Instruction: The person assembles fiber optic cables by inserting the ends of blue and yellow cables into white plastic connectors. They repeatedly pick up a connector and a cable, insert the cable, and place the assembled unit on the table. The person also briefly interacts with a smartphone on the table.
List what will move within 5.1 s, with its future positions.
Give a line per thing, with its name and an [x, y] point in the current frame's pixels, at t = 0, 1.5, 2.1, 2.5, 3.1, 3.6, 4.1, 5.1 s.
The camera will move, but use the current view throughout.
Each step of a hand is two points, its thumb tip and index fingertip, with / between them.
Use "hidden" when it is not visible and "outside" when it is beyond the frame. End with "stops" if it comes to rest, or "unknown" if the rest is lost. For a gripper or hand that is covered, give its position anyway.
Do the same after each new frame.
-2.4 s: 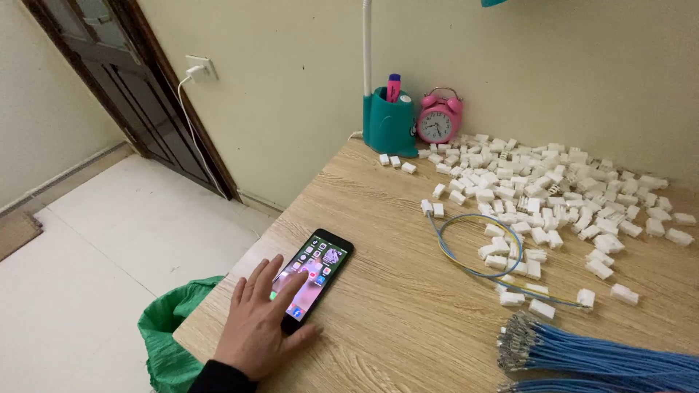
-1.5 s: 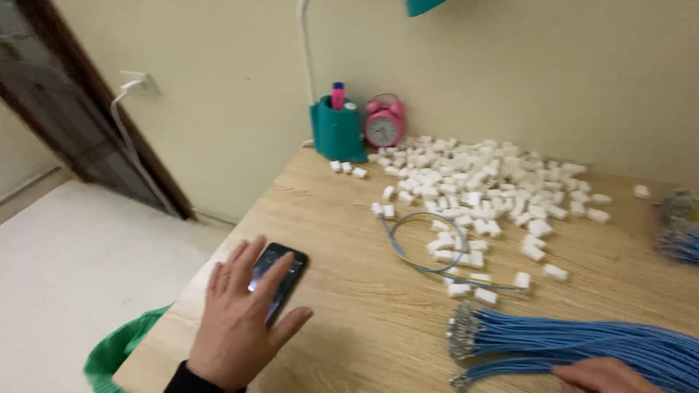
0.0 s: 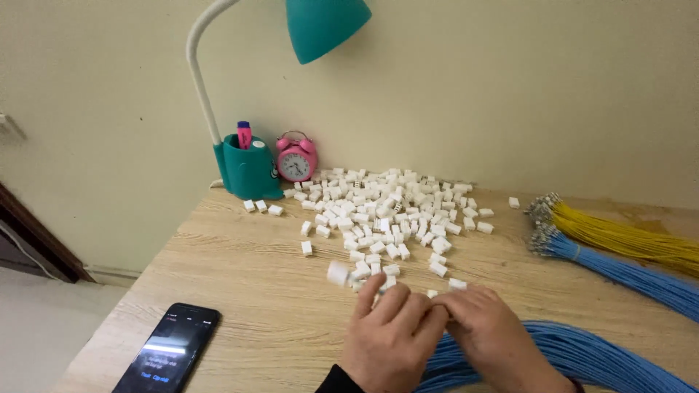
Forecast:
looped blue and yellow cable with connector: [399, 293] [432, 305] [480, 310] [484, 348] [474, 307] [376, 224] [354, 230] [350, 232]
left hand: [434, 306]/[439, 302] [390, 310]/[397, 283] [387, 310]/[392, 292] [383, 308]/[387, 285] [367, 296]/[367, 273] [291, 242]/[287, 224] [292, 211]/[290, 198] [434, 302]/[432, 294]
right hand: [436, 319]/[427, 306] [440, 313]/[435, 295] [450, 302]/[435, 298] [453, 300]/[441, 300] [449, 308]/[430, 292] [433, 255]/[423, 224] [432, 320]/[430, 318] [428, 354]/[419, 335]

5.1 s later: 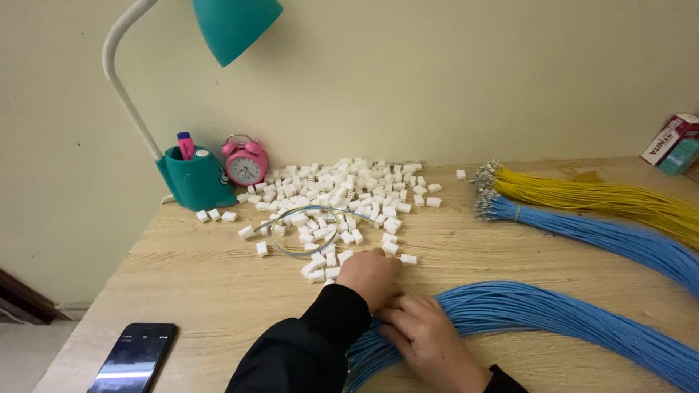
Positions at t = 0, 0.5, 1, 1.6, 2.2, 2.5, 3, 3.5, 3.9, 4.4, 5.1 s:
looped blue and yellow cable with connector: [306, 227] [306, 227] [306, 227] [306, 227] [306, 227] [306, 227] [302, 234] [277, 209] [334, 207] [344, 305] [345, 306]
white plastic connector: hidden hidden [351, 291] [356, 296] [353, 289] [296, 263] [256, 249] [253, 249] [276, 255] [319, 274] [317, 274]
blue wire with metal terminal: hidden [393, 298] [388, 285] [379, 301] [386, 298] hidden hidden hidden hidden hidden hidden
left hand: [391, 280]/[389, 272] [369, 250]/[376, 243] [361, 302]/[359, 279] [362, 305]/[360, 281] [358, 299]/[354, 275] [301, 270]/[297, 254] [254, 262]/[252, 250] [246, 259]/[246, 243] [270, 264]/[267, 244] [316, 277]/[316, 253] [318, 281]/[311, 252]
right hand: [380, 327]/[371, 311] [400, 300]/[396, 296] [392, 290]/[387, 291] [387, 305]/[383, 304] [389, 304]/[387, 302] [349, 271]/[348, 262] [266, 224]/[265, 221] [248, 177]/[258, 189] [305, 171]/[304, 175] [328, 257]/[335, 273] [328, 261]/[334, 277]

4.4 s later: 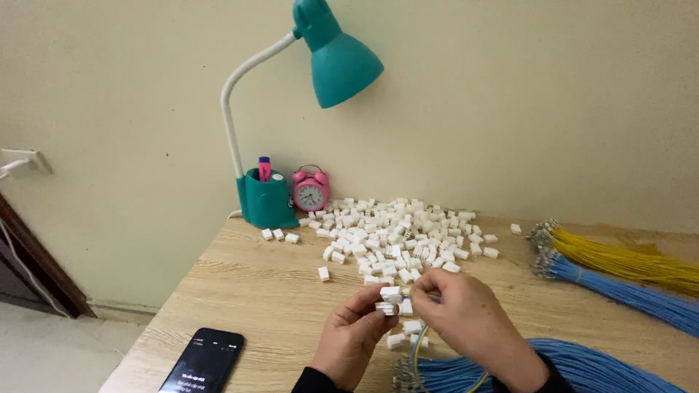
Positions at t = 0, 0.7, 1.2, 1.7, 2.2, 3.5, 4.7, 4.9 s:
looped blue and yellow cable with connector: [422, 344] [410, 346] [406, 349] [418, 350] [409, 340] [411, 350] stops
white plastic connector: [387, 309] [383, 308] [385, 314] [374, 318] stops
left hand: [385, 312]/[384, 288] [386, 316]/[378, 286] [378, 309]/[378, 287] [369, 304]/[375, 292] [369, 305]/[368, 286] stops
right hand: [416, 294]/[420, 310] [406, 298]/[412, 314] [403, 303]/[406, 316] [403, 312]/[402, 308] [400, 303]/[405, 308] [399, 310]/[406, 320] [401, 312]/[403, 317] [400, 312]/[403, 315]

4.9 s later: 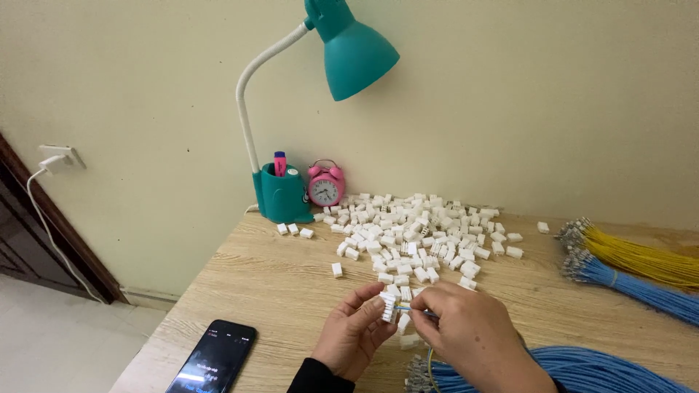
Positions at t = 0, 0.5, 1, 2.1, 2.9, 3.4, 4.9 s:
looped blue and yellow cable with connector: [430, 355] [430, 355] [423, 298] [365, 236] stops
white plastic connector: [389, 313] [389, 314] [375, 302] [366, 296] [395, 312] [399, 313] [415, 327]
left hand: [381, 302]/[380, 288] [381, 302]/[381, 288] [366, 290]/[363, 282] [355, 287]/[352, 280] [389, 310]/[390, 300] [397, 316]/[397, 303] [411, 327]/[416, 314]
right hand: [414, 312]/[416, 315] [413, 313]/[417, 315] [395, 266]/[398, 268] [375, 217]/[373, 214] [456, 369]/[450, 363] [457, 358]/[447, 346] [456, 343]/[458, 352]

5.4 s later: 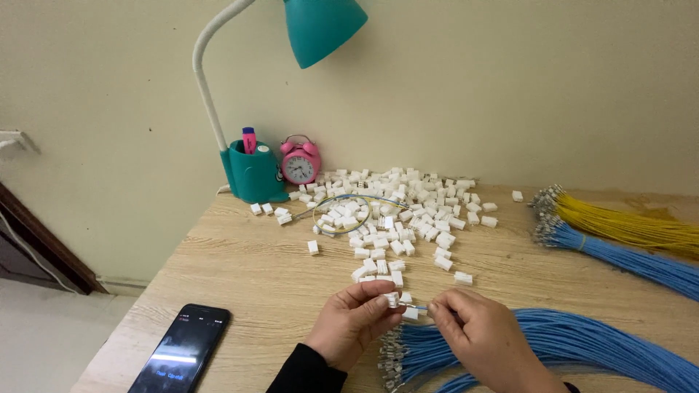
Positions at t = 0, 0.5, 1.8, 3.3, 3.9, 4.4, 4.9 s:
white plastic connector: [391, 299] [390, 300] [402, 307] [410, 351] [406, 355] hidden hidden
blue wire with metal terminal: [424, 307] [421, 310] [417, 312] [484, 348] [489, 352] [494, 385] [478, 392]
left hand: [385, 300]/[390, 288] [384, 300]/[388, 288] [396, 310]/[396, 299] [415, 359]/[417, 348] [409, 365]/[419, 350] unknown
right hand: [431, 307]/[437, 324] [425, 314]/[432, 326] [420, 314]/[416, 318] [510, 313]/[502, 280] [521, 348]/[513, 332] [542, 369]/[534, 363] [533, 376]/[531, 376]

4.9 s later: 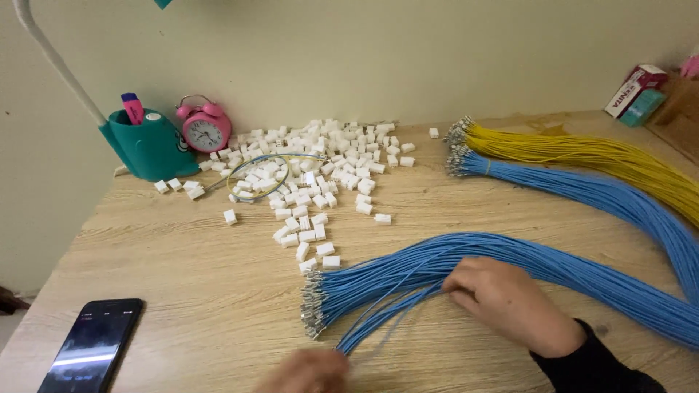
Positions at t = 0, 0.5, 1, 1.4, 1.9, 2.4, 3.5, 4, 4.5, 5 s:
white plastic connector: [382, 218] [382, 218] [382, 218] [382, 218] [368, 240] [345, 274] [351, 282] [355, 285] [359, 292] [366, 302]
blue wire with metal terminal: hidden [394, 310] [394, 317] [392, 319] [416, 303] [399, 271] [381, 285] [380, 290] [377, 294] [380, 303]
left hand: [338, 383]/[354, 368] [320, 290]/[326, 277] [333, 327]/[303, 270] [354, 243]/[355, 232] [376, 220]/[382, 224] [332, 275]/[340, 251] [340, 276]/[347, 269] [344, 281]/[349, 273] [349, 289]/[352, 280] [359, 297]/[361, 291]
right hand: [448, 296]/[447, 296] [415, 317]/[420, 309] [403, 338]/[404, 335] [414, 310]/[399, 305] [439, 299]/[423, 283] [418, 278]/[403, 272] [391, 291]/[383, 280] [387, 296]/[381, 287] [382, 301]/[378, 290] [377, 310]/[377, 301]

